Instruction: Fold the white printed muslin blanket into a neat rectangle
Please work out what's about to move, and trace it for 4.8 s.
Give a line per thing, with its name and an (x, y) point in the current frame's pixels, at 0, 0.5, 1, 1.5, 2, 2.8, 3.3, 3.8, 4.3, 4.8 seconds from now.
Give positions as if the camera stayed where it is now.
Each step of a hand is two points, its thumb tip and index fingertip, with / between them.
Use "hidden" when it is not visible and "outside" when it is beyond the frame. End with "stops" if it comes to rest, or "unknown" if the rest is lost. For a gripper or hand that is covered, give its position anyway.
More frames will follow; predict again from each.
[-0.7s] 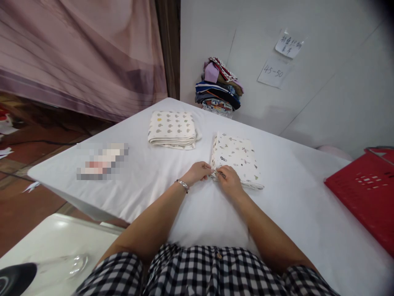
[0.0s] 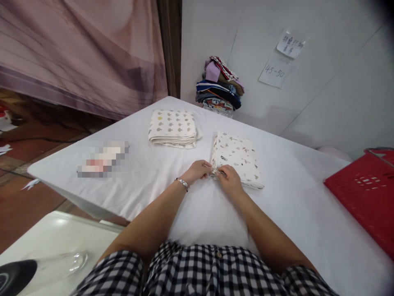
right hand: (217, 173)/(217, 172) (216, 174)/(216, 172) (220, 171)/(219, 172) (221, 170)/(222, 169) (223, 168)/(224, 168) (224, 168)/(224, 168) (221, 170)/(220, 168) (225, 166)/(225, 164) (228, 163)/(228, 161) (226, 168)/(224, 164)

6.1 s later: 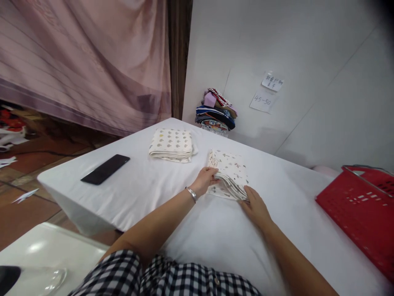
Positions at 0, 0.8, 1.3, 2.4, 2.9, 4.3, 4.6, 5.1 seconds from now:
left hand: (219, 169)/(215, 170) (215, 180)/(212, 181) (216, 175)/(212, 178) (213, 186)/(208, 182) (213, 189)/(210, 185) (211, 191)/(211, 188) (207, 178)/(208, 181) (213, 165)/(209, 169)
right hand: (242, 200)/(243, 187) (246, 202)/(248, 188) (243, 200)/(238, 191) (256, 211)/(253, 204) (258, 212)/(252, 204) (213, 169)/(213, 164) stops

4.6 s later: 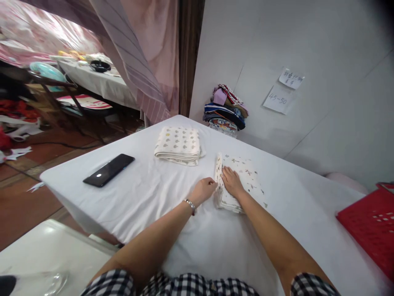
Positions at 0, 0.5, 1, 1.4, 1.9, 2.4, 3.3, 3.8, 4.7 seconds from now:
white printed muslin blanket: (240, 182) (241, 184) (237, 184) (238, 183) (239, 185) (249, 189) (252, 189) (245, 186) (248, 186)
left hand: (216, 185)/(216, 189) (222, 170)/(218, 174) (218, 171)/(216, 174) (219, 171)/(215, 168) (219, 172)/(215, 169) (239, 198)/(236, 200) (225, 171)/(221, 173) (218, 179)/(213, 176) (234, 195)/(234, 191)
right hand: (222, 175)/(221, 169) (223, 175)/(219, 171) (235, 172)/(233, 168) (241, 174)/(242, 170) (252, 177)/(258, 175) (251, 171)/(253, 165) (281, 195)/(282, 197) (272, 181)/(274, 179) (260, 208)/(255, 205)

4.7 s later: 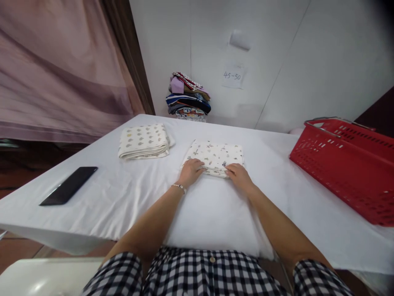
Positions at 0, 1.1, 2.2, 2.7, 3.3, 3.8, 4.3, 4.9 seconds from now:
left hand: (204, 168)/(205, 165) (207, 168)/(210, 169) (209, 168)/(211, 169) (208, 167)/(210, 169) (207, 165)/(208, 168) (208, 166)/(209, 168) (212, 169)/(212, 172) (212, 168)/(213, 169)

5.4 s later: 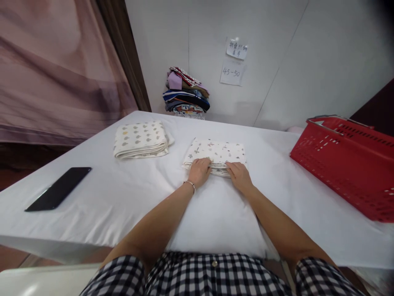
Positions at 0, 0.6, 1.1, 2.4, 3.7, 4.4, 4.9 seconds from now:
left hand: (210, 168)/(211, 165) (204, 165)/(208, 161) (216, 170)/(216, 171) (215, 169)/(216, 170) (183, 165)/(189, 159) (202, 168)/(205, 163) (201, 168)/(204, 165)
right hand: (229, 169)/(225, 164) (229, 170)/(225, 165) (228, 169)/(225, 165) (228, 171)/(225, 166) (227, 172)/(224, 168) (226, 173)/(221, 170) (243, 182)/(236, 173)

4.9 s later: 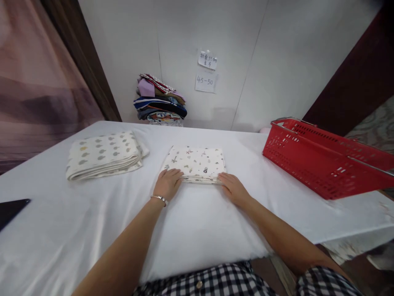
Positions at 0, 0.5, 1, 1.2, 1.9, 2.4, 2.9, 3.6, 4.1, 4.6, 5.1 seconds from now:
left hand: (181, 178)/(184, 175) (219, 175)/(217, 174) (225, 176)/(221, 177) (225, 175)/(221, 176) (223, 172)/(220, 175) (226, 169)/(219, 170) (223, 167)/(223, 170) (226, 180)/(221, 176) (223, 176)/(220, 180) (225, 178)/(222, 180) (223, 180)/(222, 179)
right hand: (224, 186)/(216, 178) (227, 174)/(226, 175) (226, 176)/(226, 177) (226, 176)/(226, 176) (225, 176)/(226, 176) (225, 176)/(226, 177) (225, 177)/(226, 177) (226, 176)/(226, 176) (226, 176)/(226, 177) (227, 176)/(227, 175) (228, 173)/(227, 176)

